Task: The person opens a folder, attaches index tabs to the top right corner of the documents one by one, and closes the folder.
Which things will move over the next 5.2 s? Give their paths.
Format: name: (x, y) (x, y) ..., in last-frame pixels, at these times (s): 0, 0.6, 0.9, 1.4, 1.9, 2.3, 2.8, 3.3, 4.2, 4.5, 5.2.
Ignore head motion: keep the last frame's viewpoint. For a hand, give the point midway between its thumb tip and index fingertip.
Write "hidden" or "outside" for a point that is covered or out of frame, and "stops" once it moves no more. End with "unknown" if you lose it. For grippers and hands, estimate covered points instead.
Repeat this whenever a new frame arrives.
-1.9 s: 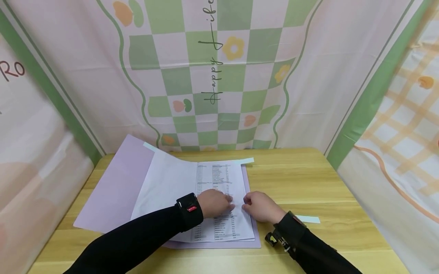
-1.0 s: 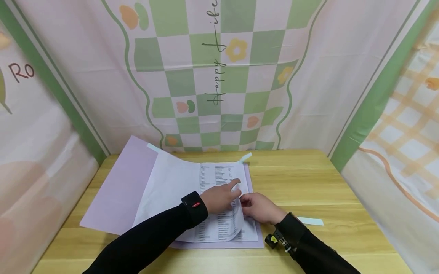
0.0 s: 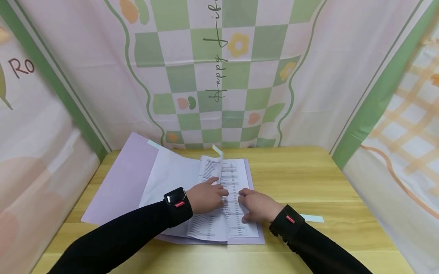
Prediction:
printed document page: (208, 198) (180, 194) (176, 196) stops
left hand: (227, 208) (168, 198) (161, 203) (209, 245) (202, 249) (206, 253) (205, 255) (205, 253) (202, 253) (200, 255) (205, 256)
right hand: (248, 212) (247, 211) (247, 211) (247, 209) (219, 221) (209, 213) (207, 179) (209, 167) (203, 234) (205, 238) (285, 223)

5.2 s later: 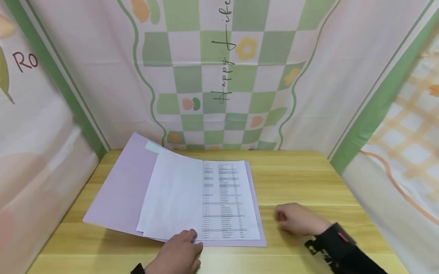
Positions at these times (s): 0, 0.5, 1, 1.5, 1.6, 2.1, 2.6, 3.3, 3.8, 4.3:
light blue index tab: (310, 221) (309, 221) (314, 222) (307, 203) (300, 199) (252, 196) (236, 213) (235, 216) stops
left hand: (207, 259) (208, 259) (207, 259) (210, 253) (217, 245) (240, 210) (241, 210) (237, 218) stops
right hand: (287, 226) (322, 224) (325, 224) (318, 210) (311, 205) (262, 195) (246, 215) (249, 219) (251, 220) (254, 222)

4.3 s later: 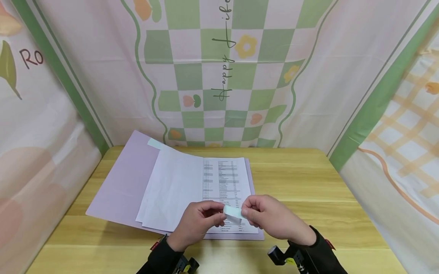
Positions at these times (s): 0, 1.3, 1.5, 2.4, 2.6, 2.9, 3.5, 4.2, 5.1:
light blue index tab: (234, 212) (244, 208) (253, 201) (287, 206) (289, 206) (293, 205) (294, 205) (298, 204) (306, 194)
white tab backing strip: (233, 219) (228, 216) (228, 214) (265, 243) (287, 242) (283, 235) (302, 221) hidden (310, 212)
left hand: (234, 214) (230, 214) (229, 213) (275, 250) (292, 258) (290, 255) (301, 239) (308, 232) (312, 218)
right hand: (251, 216) (261, 211) (272, 205) (304, 210) (308, 211) (312, 210) (313, 210) (317, 210) (319, 198)

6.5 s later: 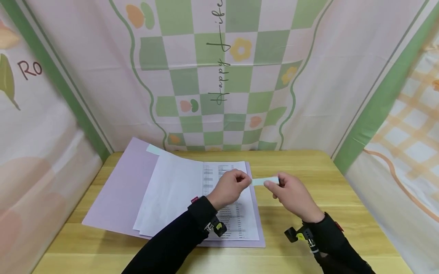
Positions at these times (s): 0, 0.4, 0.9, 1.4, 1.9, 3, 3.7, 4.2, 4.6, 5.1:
light blue index tab: (265, 181) (250, 175) (245, 152) (245, 154) (244, 157) (245, 158) (242, 159) (242, 159) (246, 161) (240, 157)
left hand: (258, 183) (243, 180) (242, 158) (242, 159) (243, 162) (245, 166) (245, 169) (249, 174) (249, 174) (247, 197)
right hand: (274, 187) (256, 182) (252, 157) (252, 160) (252, 165) (257, 162) (254, 165) (254, 166) (260, 167) (271, 193)

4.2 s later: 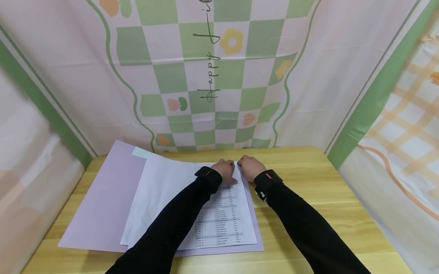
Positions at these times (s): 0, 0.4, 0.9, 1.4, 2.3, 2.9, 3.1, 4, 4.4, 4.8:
printed document page: (224, 205) (224, 205) (224, 205) (224, 205) (221, 201) (216, 202) (215, 203) (208, 200) (184, 200) (171, 203)
left hand: (243, 174) (243, 175) (242, 200) (224, 218) (223, 223) (242, 214) (239, 216) (212, 205) (178, 207) (155, 212)
right hand: (248, 166) (255, 167) (267, 194) (261, 207) (249, 213) (239, 215) (241, 214) (247, 229) stops

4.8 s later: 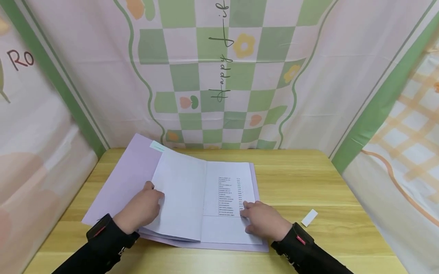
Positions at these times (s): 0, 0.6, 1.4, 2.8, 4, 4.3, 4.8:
white tab backing strip: (309, 218) (309, 218) (309, 218) (309, 218) (312, 223) (298, 216) (250, 228)
left hand: (165, 203) (209, 234) (210, 250) (212, 251) (212, 251) (222, 237) (249, 224)
right hand: (250, 224) (250, 223) (213, 205) (269, 232) (329, 228) (314, 222) (263, 229)

